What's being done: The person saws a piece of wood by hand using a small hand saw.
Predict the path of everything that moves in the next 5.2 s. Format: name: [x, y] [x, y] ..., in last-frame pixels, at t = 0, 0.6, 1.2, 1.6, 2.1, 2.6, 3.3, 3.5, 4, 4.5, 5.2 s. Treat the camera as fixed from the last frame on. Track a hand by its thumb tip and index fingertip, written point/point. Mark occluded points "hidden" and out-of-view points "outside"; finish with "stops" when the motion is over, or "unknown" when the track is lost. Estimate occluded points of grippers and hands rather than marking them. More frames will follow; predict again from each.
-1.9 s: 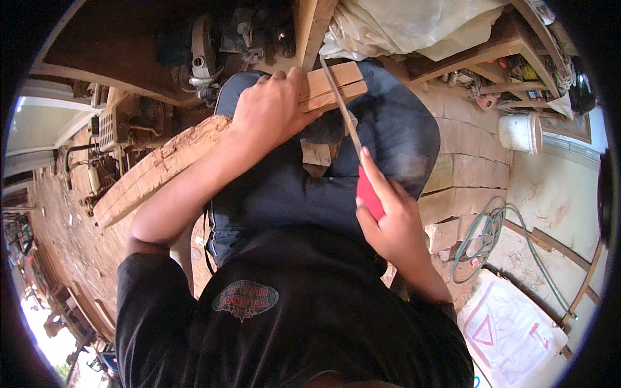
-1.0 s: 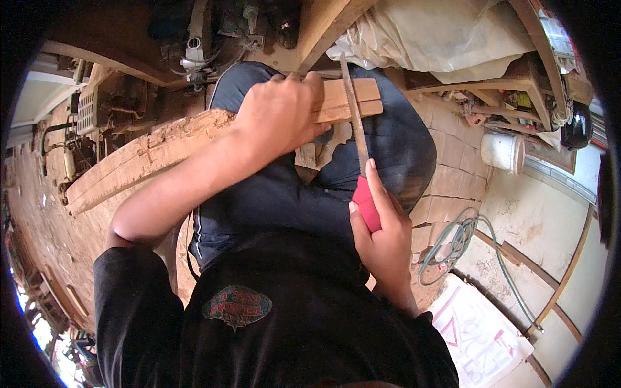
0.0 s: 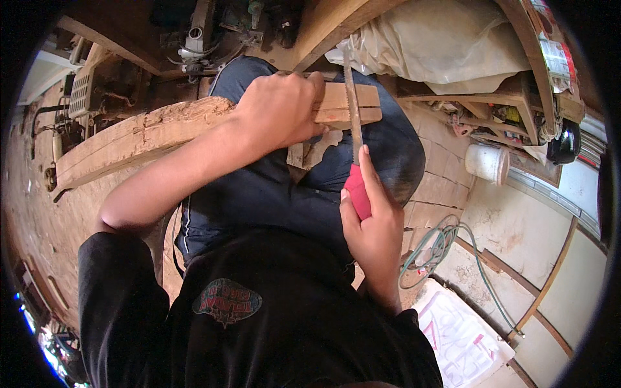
small hand saw with red cloth-wrapped handle: [357, 136] [352, 118] [362, 159] [361, 152] [363, 143] [362, 160] [356, 145] [357, 137] [352, 115] [352, 108] [358, 115]
right hand: [346, 189]/[366, 139] [346, 178]/[366, 126] [355, 212]/[371, 163] [356, 208]/[373, 158] [359, 200]/[375, 151] [356, 215]/[372, 171] [348, 200]/[362, 158] [348, 192]/[366, 146] [345, 172]/[363, 123] stops

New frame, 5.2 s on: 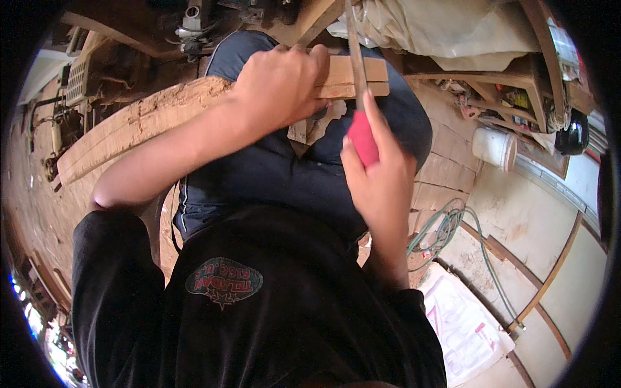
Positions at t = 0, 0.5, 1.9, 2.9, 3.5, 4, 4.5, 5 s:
small hand saw with red cloth-wrapped handle: [361, 85] [356, 74] [416, 134] [366, 119] [337, 120] [338, 119] [385, 108] [412, 90]
long weathered wooden beam: [212, 96] [206, 97] [206, 89] [192, 90] [198, 93] [206, 89] [202, 85] [206, 94]
left hand: [327, 96]/[308, 62] [326, 96]/[306, 64] [325, 91]/[297, 51] [316, 86]/[297, 55] [325, 88]/[302, 55] [326, 88]/[300, 56] [313, 86]/[291, 51] [307, 93]/[298, 60]
right hand: [350, 145]/[370, 92] [351, 135]/[367, 84] [388, 178]/[429, 144] [360, 155]/[344, 140] [335, 156]/[321, 141] [331, 152]/[315, 141] [355, 156]/[378, 131] [389, 142]/[414, 126]

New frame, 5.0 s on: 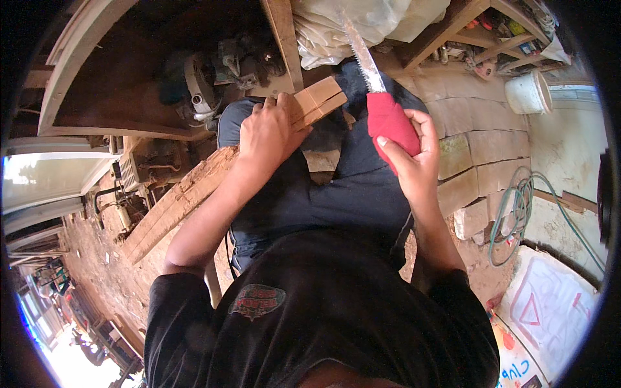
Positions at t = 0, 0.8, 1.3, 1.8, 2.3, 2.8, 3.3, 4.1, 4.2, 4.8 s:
small hand saw with red cloth-wrapped handle: [375, 82] [327, 113] [330, 127] [341, 134] [347, 150] [334, 134] [334, 130] [335, 136] [337, 137] [325, 124]
long weathered wooden beam: [225, 160] [220, 160] [221, 161] [216, 153] [216, 152] stops
left hand: [304, 129]/[282, 106] [312, 119]/[279, 102] [312, 116]/[279, 100] [307, 115]/[276, 101] [305, 111]/[275, 98] [303, 111]/[274, 97] [302, 113]/[274, 99] [301, 111]/[269, 97] [302, 111]/[269, 97] [297, 107]/[265, 95]
right hand: [379, 140]/[398, 114] [356, 166]/[347, 121] [357, 179]/[347, 136] [366, 189]/[358, 147] [369, 201]/[358, 157] [365, 188]/[353, 145] [363, 184]/[351, 140] [357, 186]/[348, 144] [359, 188]/[350, 145] [350, 177]/[339, 135]

